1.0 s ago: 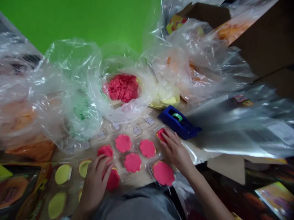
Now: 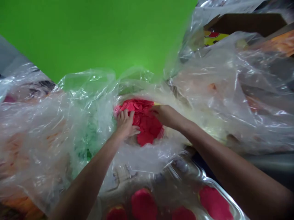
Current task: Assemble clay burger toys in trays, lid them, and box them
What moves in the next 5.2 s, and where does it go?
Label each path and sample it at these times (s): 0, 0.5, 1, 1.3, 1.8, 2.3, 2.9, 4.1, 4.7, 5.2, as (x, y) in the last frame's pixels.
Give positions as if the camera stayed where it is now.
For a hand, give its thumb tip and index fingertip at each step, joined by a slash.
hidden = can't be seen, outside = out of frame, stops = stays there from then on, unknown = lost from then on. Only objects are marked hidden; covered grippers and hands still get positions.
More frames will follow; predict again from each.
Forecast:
red flower-shaped clay slice: hidden hidden (127, 109) (132, 130) outside outside outside outside hidden hidden
left hand: (139, 128)/(135, 114) (127, 115)/(128, 114) (124, 114)/(126, 112) (122, 124)/(126, 118) outside/(132, 201) outside outside outside outside outside
right hand: (153, 112)/(150, 117) (136, 119)/(130, 114) (127, 108)/(126, 108) (136, 126)/(132, 131) unknown

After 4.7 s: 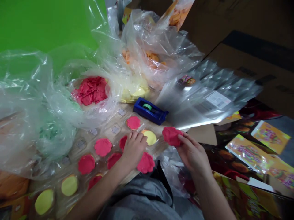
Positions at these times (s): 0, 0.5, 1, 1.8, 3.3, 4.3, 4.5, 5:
red flower-shaped clay slice: hidden hidden (130, 152) (115, 159) (69, 189) hidden hidden hidden
red flower-shaped clay slice: (172, 136) (169, 140) (149, 136) (147, 135) (152, 137) stops
red flower-shaped clay slice: hidden hidden hidden hidden hidden (100, 105) (93, 99) (56, 119)
left hand: (145, 142)/(145, 138) (146, 133)/(147, 132) (129, 142)/(131, 136) (109, 155)/(113, 152) (58, 183)/(61, 177) (104, 110)/(101, 109) (94, 101)/(95, 100) (71, 135)/(56, 115)
right hand: (178, 134)/(176, 132) (174, 138)/(174, 137) (147, 144)/(143, 140) (140, 148)/(136, 141) (68, 145)/(64, 149) (107, 96)/(102, 94) (101, 93)/(100, 92) (84, 96)/(64, 114)

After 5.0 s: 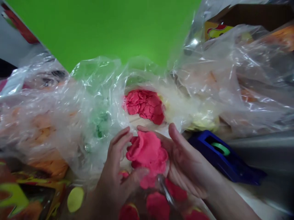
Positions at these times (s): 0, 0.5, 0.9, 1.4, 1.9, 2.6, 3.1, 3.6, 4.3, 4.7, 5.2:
red flower-shaped clay slice: (148, 153) (127, 201) outside outside outside (72, 201) stops
red flower-shaped clay slice: hidden hidden hidden hidden hidden hidden hidden hidden (156, 112) (180, 103) (184, 106)
left hand: (141, 165)/(133, 136) (95, 200)/(109, 187) outside outside outside (77, 216)/(79, 204) (151, 130)/(151, 137) (157, 112)/(160, 103) (148, 102)/(149, 103) (157, 105)/(156, 104) (137, 90)/(139, 89)
right hand: (168, 122)/(133, 131) (115, 217)/(109, 186) outside/(89, 212) (106, 217)/(110, 197) outside/(81, 218) (132, 164)/(131, 157) (173, 122)/(170, 127) (172, 119)/(171, 121) (160, 113)/(159, 112) (187, 102)/(184, 102) (191, 106)/(193, 108)

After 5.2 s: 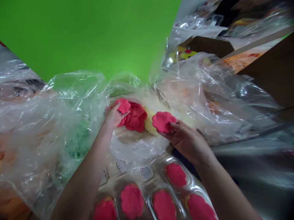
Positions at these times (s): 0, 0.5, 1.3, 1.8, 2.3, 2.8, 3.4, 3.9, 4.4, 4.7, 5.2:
red flower-shaped clay slice: (164, 122) (131, 184) hidden hidden outside stops
red flower-shaped clay slice: (123, 106) (95, 167) hidden outside (94, 183) (94, 183) hidden hidden hidden hidden hidden
left hand: (121, 103)/(123, 102) (70, 198)/(76, 178) outside outside outside outside outside outside outside outside outside
right hand: (169, 123)/(171, 124) (136, 195)/(133, 179) unknown

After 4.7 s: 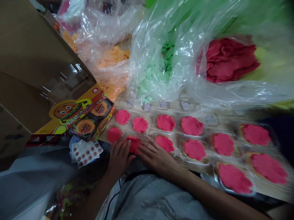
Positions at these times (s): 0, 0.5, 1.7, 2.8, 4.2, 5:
red flower-shaped clay slice: (133, 144) (134, 145) hidden hidden (154, 143) (154, 143)
clear plastic bag of green clay leaves: (163, 58) (163, 58) (171, 48) (173, 49) stops
green clay lettuce leaf: hidden hidden hidden (182, 39) (243, 133) (274, 151)
left hand: (134, 155)/(131, 141) (133, 153)/(132, 140) (156, 59)/(154, 54) (188, 23)/(184, 33) (171, 116)/(173, 113) (208, 116)/(206, 117)
right hand: (140, 157)/(136, 152) (135, 157)/(133, 142) (183, 67)/(183, 64) (225, 29)/(200, 41) (270, 131)/(247, 122) outside/(287, 141)

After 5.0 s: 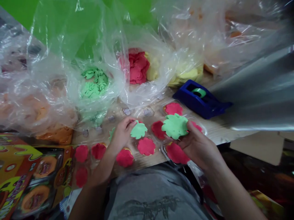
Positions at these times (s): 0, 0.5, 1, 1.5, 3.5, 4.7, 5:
green clay lettuce leaf: hidden (150, 133) (151, 143) (148, 146) (150, 149) (150, 149) hidden
green clay lettuce leaf: (175, 126) (158, 134) (186, 122) (163, 130) stops
bunch of green clay lettuce leaves: hidden hidden hidden hidden (92, 83) (113, 128) (115, 133)
left hand: (134, 121)/(135, 121) (152, 131)/(152, 126) (147, 151)/(152, 150) (142, 153)/(145, 148) (91, 82)/(90, 81) (104, 117)/(104, 109) (120, 162)/(123, 149)
right hand: (182, 119)/(174, 117) (164, 129)/(158, 129) (190, 121)/(186, 120) (168, 129)/(164, 126) (170, 124)/(165, 117) (128, 101)/(97, 115) (125, 117)/(99, 128)

